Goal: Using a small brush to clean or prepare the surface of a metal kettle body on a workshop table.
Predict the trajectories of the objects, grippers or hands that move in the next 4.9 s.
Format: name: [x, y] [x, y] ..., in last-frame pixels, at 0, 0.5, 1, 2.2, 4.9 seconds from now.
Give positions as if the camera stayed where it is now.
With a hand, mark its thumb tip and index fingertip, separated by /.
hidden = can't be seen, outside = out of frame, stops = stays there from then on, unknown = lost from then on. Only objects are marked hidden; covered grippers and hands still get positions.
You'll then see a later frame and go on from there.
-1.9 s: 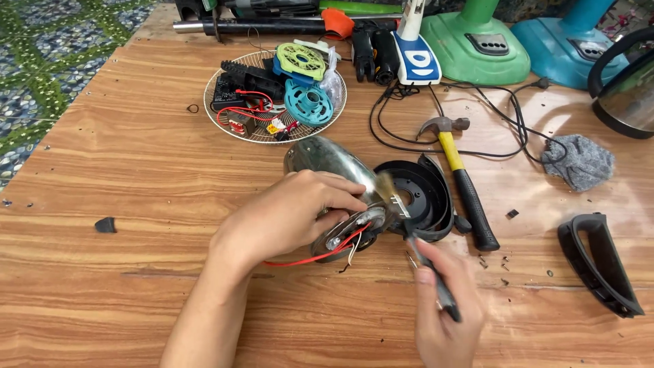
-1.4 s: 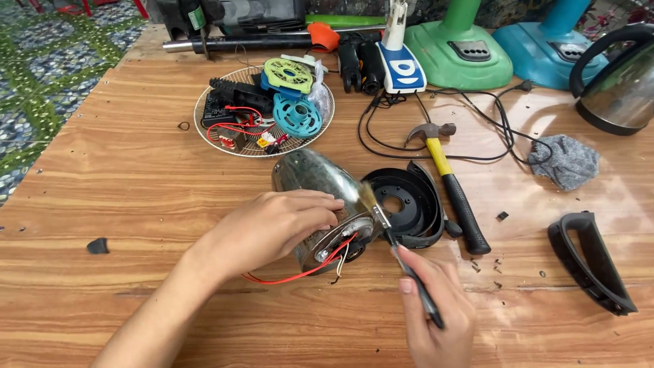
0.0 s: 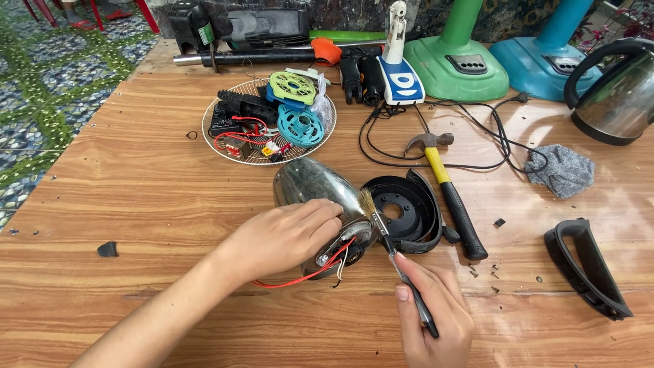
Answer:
stainless steel kettle body with red wires: [321, 204] [320, 203] [327, 205] [336, 207] [313, 218]
small paintbrush with gray and black handle: [396, 260] [392, 263] [393, 258] [388, 262] [408, 267]
left hand: [318, 224]/[328, 226] [326, 230]/[329, 231] [313, 233]/[323, 225] [322, 237]/[319, 241] outside
right hand: [403, 284]/[398, 258] [401, 285]/[397, 259] [397, 283]/[393, 256] [391, 288]/[387, 260] [425, 279]/[416, 267]

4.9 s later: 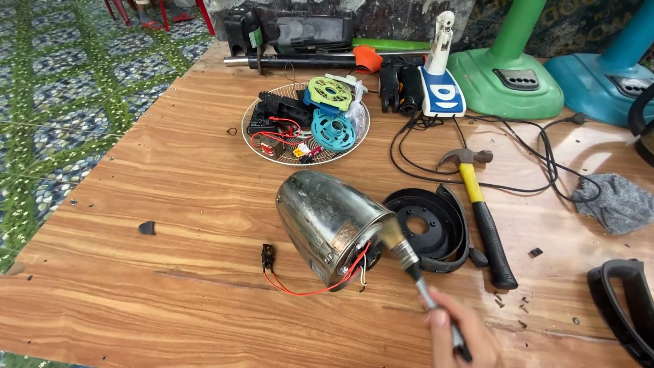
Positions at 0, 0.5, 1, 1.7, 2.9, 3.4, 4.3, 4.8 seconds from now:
stainless steel kettle body with red wires: [329, 224] [329, 224] [339, 223] [335, 223] [328, 223] [321, 206] [317, 224] [326, 236]
small paintbrush with gray and black handle: [422, 286] [423, 293] [397, 306] [403, 302] [426, 269] [487, 305] [372, 272] [378, 299]
left hand: outside [278, 310]/[291, 297] [326, 219]/[313, 176] [319, 226]/[303, 180] [284, 200]/[283, 201] [328, 219]/[317, 196] [304, 209]/[305, 201] [316, 237]/[324, 228]
right hand: [438, 302]/[430, 288] [436, 315]/[429, 299] [422, 330]/[421, 308] [436, 322]/[432, 305] [448, 295]/[441, 278] [516, 343]/[509, 317] [390, 296]/[374, 293] [394, 324]/[382, 322]

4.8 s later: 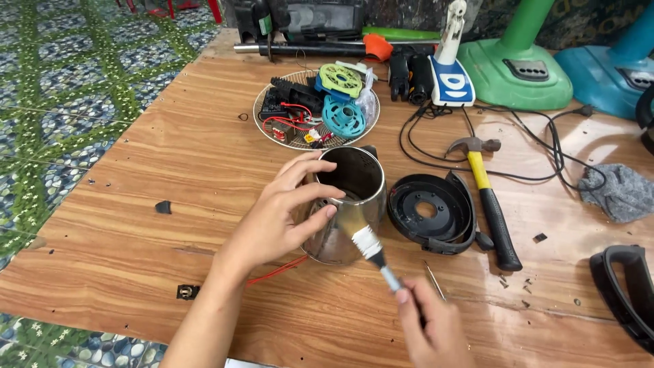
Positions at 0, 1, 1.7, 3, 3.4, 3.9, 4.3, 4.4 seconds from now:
small paintbrush with gray and black handle: [387, 274] [380, 289] [403, 245] [364, 280] [366, 265] [380, 249] [377, 255] [397, 241]
left hand: [334, 209]/[341, 201] [295, 193]/[330, 179] [311, 174]/[324, 170] [292, 185]/[316, 170] [293, 192]/[316, 171] stops
right hand: [403, 296]/[391, 296] [403, 303]/[397, 284] [423, 268]/[418, 250] [384, 292]/[376, 278] [384, 280]/[379, 264] [398, 270]/[394, 249] [392, 276]/[386, 259] [410, 265]/[404, 247]

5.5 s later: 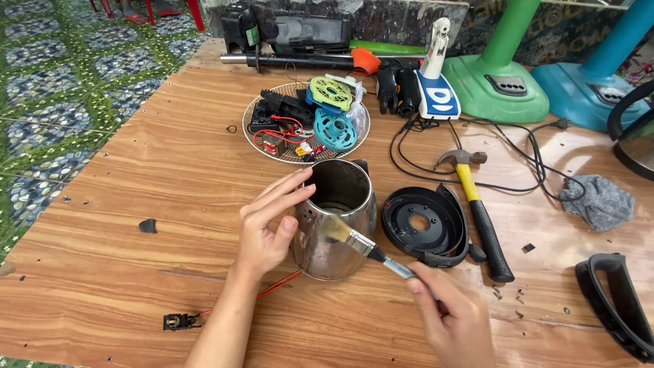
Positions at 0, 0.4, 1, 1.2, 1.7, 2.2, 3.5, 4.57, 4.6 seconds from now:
small paintbrush with gray and black handle: [392, 265] [383, 282] [407, 263] [370, 296] [368, 295] [366, 292] [379, 279] [382, 280] [376, 288]
right hand: [409, 289]/[406, 267] [403, 304]/[399, 283] [423, 290]/[420, 269] [392, 308]/[388, 298] [391, 310]/[393, 308] [389, 308]/[387, 300] [400, 298]/[394, 282] [409, 295]/[403, 278] [404, 298]/[399, 282]

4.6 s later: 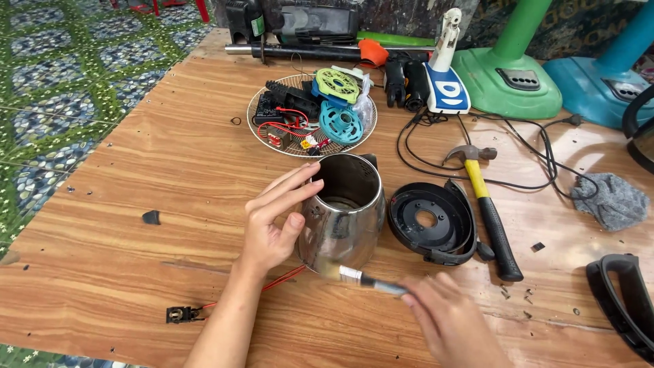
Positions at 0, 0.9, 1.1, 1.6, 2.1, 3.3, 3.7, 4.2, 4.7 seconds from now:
small paintbrush with gray and black handle: [382, 286] [384, 282] [414, 260] [398, 273] [385, 298] [397, 272] [386, 276] [400, 273] [396, 276]
left hand: [300, 217]/[323, 187] [297, 218]/[321, 188] [295, 218]/[320, 186] [298, 218]/[321, 186] [301, 217]/[325, 185] [298, 220]/[325, 187] [292, 220]/[321, 187] [276, 205]/[320, 186] [275, 204]/[318, 185]
right hand: [411, 297]/[405, 280] [409, 297]/[402, 277] [435, 282]/[429, 265] [424, 293]/[420, 274] [396, 317]/[392, 319] [410, 295]/[405, 290] [406, 299]/[402, 289] [420, 294]/[416, 282] [416, 294]/[412, 280]

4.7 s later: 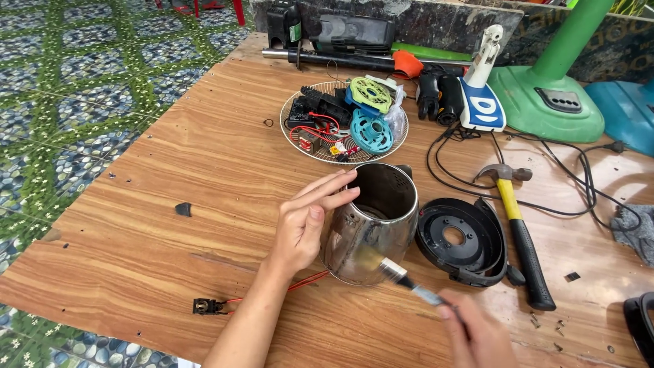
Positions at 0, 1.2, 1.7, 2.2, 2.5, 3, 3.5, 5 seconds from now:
small paintbrush with gray and black handle: [420, 291] [441, 282] [417, 284] [396, 305] [451, 271] [418, 283] [392, 303] [415, 280]
right hand: [441, 312]/[436, 297] [459, 308]/[454, 292] [440, 310]/[434, 296] [420, 318]/[415, 310] [472, 297]/[466, 278] [442, 304]/[433, 293] [414, 315]/[410, 303] [432, 306]/[433, 297]

